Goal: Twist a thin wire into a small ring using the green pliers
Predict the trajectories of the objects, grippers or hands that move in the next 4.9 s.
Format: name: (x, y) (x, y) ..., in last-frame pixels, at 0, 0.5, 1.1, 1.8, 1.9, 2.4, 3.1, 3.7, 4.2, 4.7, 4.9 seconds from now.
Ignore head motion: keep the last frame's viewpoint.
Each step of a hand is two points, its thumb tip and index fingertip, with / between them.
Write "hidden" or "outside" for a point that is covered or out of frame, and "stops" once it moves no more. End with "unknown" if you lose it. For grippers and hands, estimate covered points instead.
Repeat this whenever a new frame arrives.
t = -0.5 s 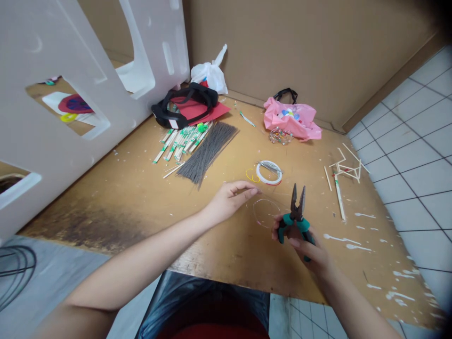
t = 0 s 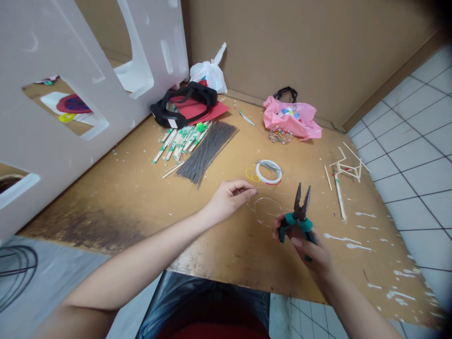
green-handled pliers: (299, 217) (299, 216) (292, 216) (285, 218) (286, 218) (287, 219) (284, 219) (279, 219) (291, 222) (293, 218) (294, 217)
thin copper-colored wire: (266, 208) (265, 208) (260, 215) (259, 216) (260, 216) (256, 212) (250, 217) (256, 216) (249, 209) (246, 215) (248, 214)
left hand: (258, 193)/(256, 196) (258, 192)/(255, 197) (259, 193)/(258, 201) (261, 203)/(259, 209) (261, 202)/(259, 209) (258, 195)/(254, 202) (255, 193)/(246, 202) (259, 194)/(257, 202) (259, 191)/(257, 201) (260, 196)/(257, 205) (260, 196)/(258, 206)
right hand: (293, 239)/(281, 218) (293, 240)/(281, 218) (290, 241)/(275, 220) (283, 244)/(269, 223) (285, 243)/(271, 224) (289, 248)/(268, 228) (286, 251)/(263, 228) (277, 241)/(265, 225) (299, 229)/(296, 213) (304, 221)/(303, 210) (304, 221)/(303, 209)

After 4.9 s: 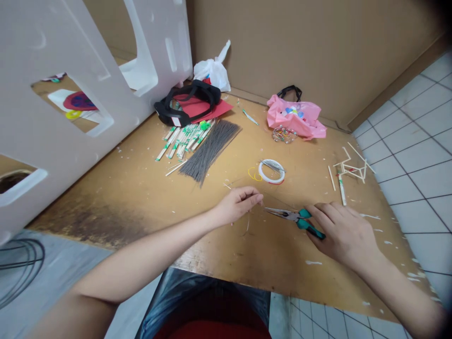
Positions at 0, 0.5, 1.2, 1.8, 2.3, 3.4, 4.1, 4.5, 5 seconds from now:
green-handled pliers: (297, 218) (296, 218) (299, 218) (274, 209) (282, 201) (287, 199) (303, 232) stops
thin copper-colored wire: (250, 213) (249, 213) (257, 205) (252, 205) (258, 194) (265, 202) (258, 219) stops
left hand: (263, 196)/(260, 205) (264, 194)/(260, 205) (263, 194)/(260, 203) (254, 180)/(253, 190) (259, 185)/(258, 194) (260, 190)/(260, 197) (268, 210)/(263, 217) stops
right hand: (307, 222)/(306, 209) (311, 221)/(307, 211) (320, 229)/(304, 219) (272, 233)/(261, 216) (285, 222)/(271, 210) (290, 219)/(275, 207) (322, 245)/(308, 227) (324, 249)/(311, 228) (323, 249)/(311, 229)

